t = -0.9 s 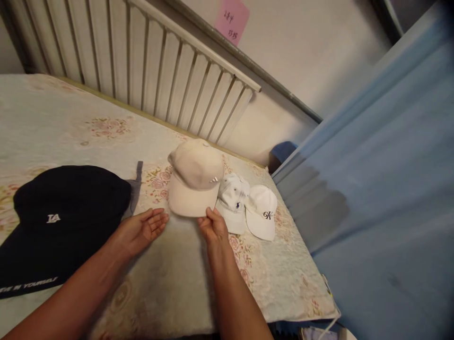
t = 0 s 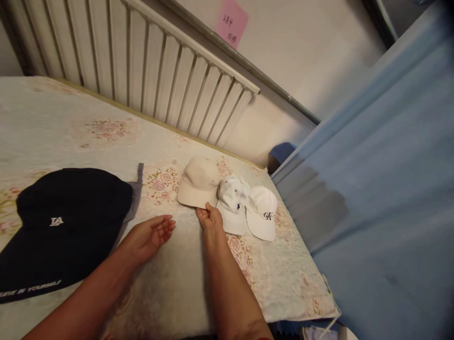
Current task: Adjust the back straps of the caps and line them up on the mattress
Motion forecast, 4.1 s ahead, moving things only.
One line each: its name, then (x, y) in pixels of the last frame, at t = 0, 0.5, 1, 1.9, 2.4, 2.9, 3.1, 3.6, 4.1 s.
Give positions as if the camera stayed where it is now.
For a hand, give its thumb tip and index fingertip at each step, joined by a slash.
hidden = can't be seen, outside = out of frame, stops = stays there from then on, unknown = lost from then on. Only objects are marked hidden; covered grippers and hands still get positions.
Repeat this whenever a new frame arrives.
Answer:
beige baseball cap: (199, 181) (199, 187) (198, 191) (198, 193) (190, 198) stops
navy baseball cap with white lettering: (65, 226) (65, 226) (65, 226) (65, 226) (65, 226) (65, 226) (65, 226) (69, 215) (113, 177)
left hand: (168, 220)/(169, 217) (169, 220)/(171, 218) (172, 221)/(174, 220) (174, 223)/(175, 221) (175, 225)/(175, 227) (176, 224)/(179, 229) (174, 234)/(173, 235) (175, 229)/(174, 233) (168, 223)/(169, 227)
right hand: (205, 203)/(209, 201) (205, 209)/(209, 208) (205, 214)/(208, 214) (207, 222)/(210, 222) (203, 229)/(207, 224) (7, 318)/(9, 283) (36, 296)/(31, 277) (78, 253)/(70, 247) (134, 195)/(130, 192)

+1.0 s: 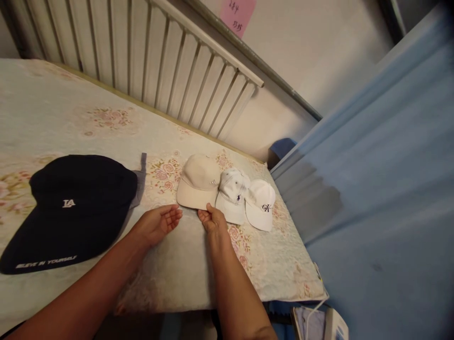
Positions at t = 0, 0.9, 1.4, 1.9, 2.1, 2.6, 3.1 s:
beige baseball cap: (199, 181) (200, 184) (192, 187) stops
navy baseball cap with white lettering: (75, 208) (75, 208) (75, 208) (75, 208) (75, 208) (78, 199) (119, 164)
left hand: (175, 209)/(177, 207) (177, 210)/(178, 209) (178, 212)/(178, 214) (179, 212)/(182, 216) (177, 220)/(177, 221) (178, 216)/(177, 219) (171, 210)/(173, 214)
right hand: (206, 204)/(209, 204) (208, 211)/(211, 211) (204, 216)/(209, 213) (31, 284)/(31, 255) (55, 269)/(48, 252) (90, 233)/(81, 227) (142, 181)/(136, 178)

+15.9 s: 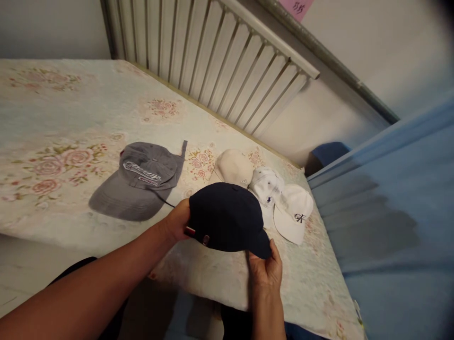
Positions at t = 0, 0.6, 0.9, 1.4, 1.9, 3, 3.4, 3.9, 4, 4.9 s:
navy baseball cap with white lettering: (227, 217) (235, 214) (238, 218) (245, 223) (261, 219) (260, 219) (266, 219) (266, 217) (266, 216) (262, 215)
left hand: (211, 202)/(211, 208) (212, 195)/(223, 192) (218, 198)/(226, 197) (231, 210)/(231, 223) (236, 253)/(234, 255) (206, 241)/(215, 248) (234, 248)/(239, 253) (251, 238)/(242, 246) (251, 238)/(244, 246) (252, 242)/(247, 245)
right hand: (269, 237)/(266, 232) (285, 243)/(275, 230) (246, 250)/(242, 237) (219, 244)/(216, 248) (249, 236)/(242, 241) (252, 239)/(250, 245) (259, 239)/(257, 238) (268, 237)/(263, 248) (269, 237)/(264, 249) (263, 236)/(259, 247)

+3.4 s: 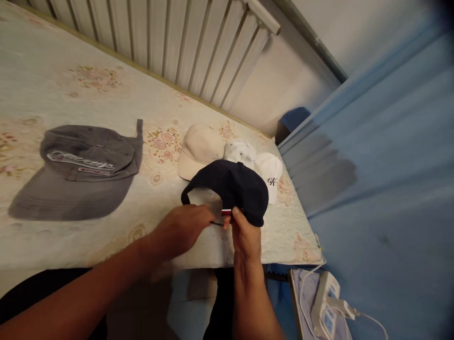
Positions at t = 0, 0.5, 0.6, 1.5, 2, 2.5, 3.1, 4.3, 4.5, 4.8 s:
navy baseball cap with white lettering: (236, 188) (236, 186) (236, 185) (232, 185) (231, 186) (229, 186) stops
left hand: (208, 220)/(214, 224) (223, 208)/(216, 218) (224, 208)/(219, 216) (226, 211)/(221, 216) (224, 210)/(221, 217) (222, 208)/(221, 215) (218, 209)/(218, 211) stops
right hand: (232, 207)/(230, 207) (239, 203)/(236, 214) (240, 203)/(237, 215) (234, 203)/(233, 214) (232, 206)/(232, 208) (231, 206)/(231, 213) (231, 206)/(230, 220) (227, 207)/(227, 219) stops

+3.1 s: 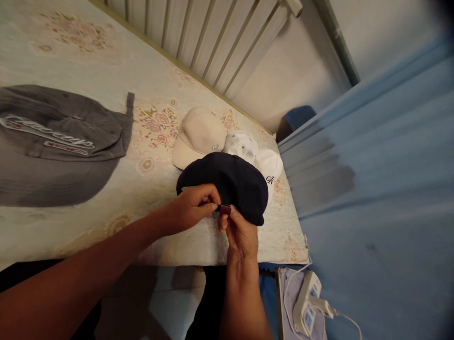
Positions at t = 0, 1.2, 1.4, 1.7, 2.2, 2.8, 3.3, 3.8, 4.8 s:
right hand: (230, 204)/(227, 219) (225, 205)/(224, 218) (225, 205)/(222, 219) (226, 205)/(223, 219) (226, 206)/(223, 217) (222, 207)/(223, 209) (219, 207)/(221, 207) (221, 207)/(224, 203) (220, 207)/(222, 211)

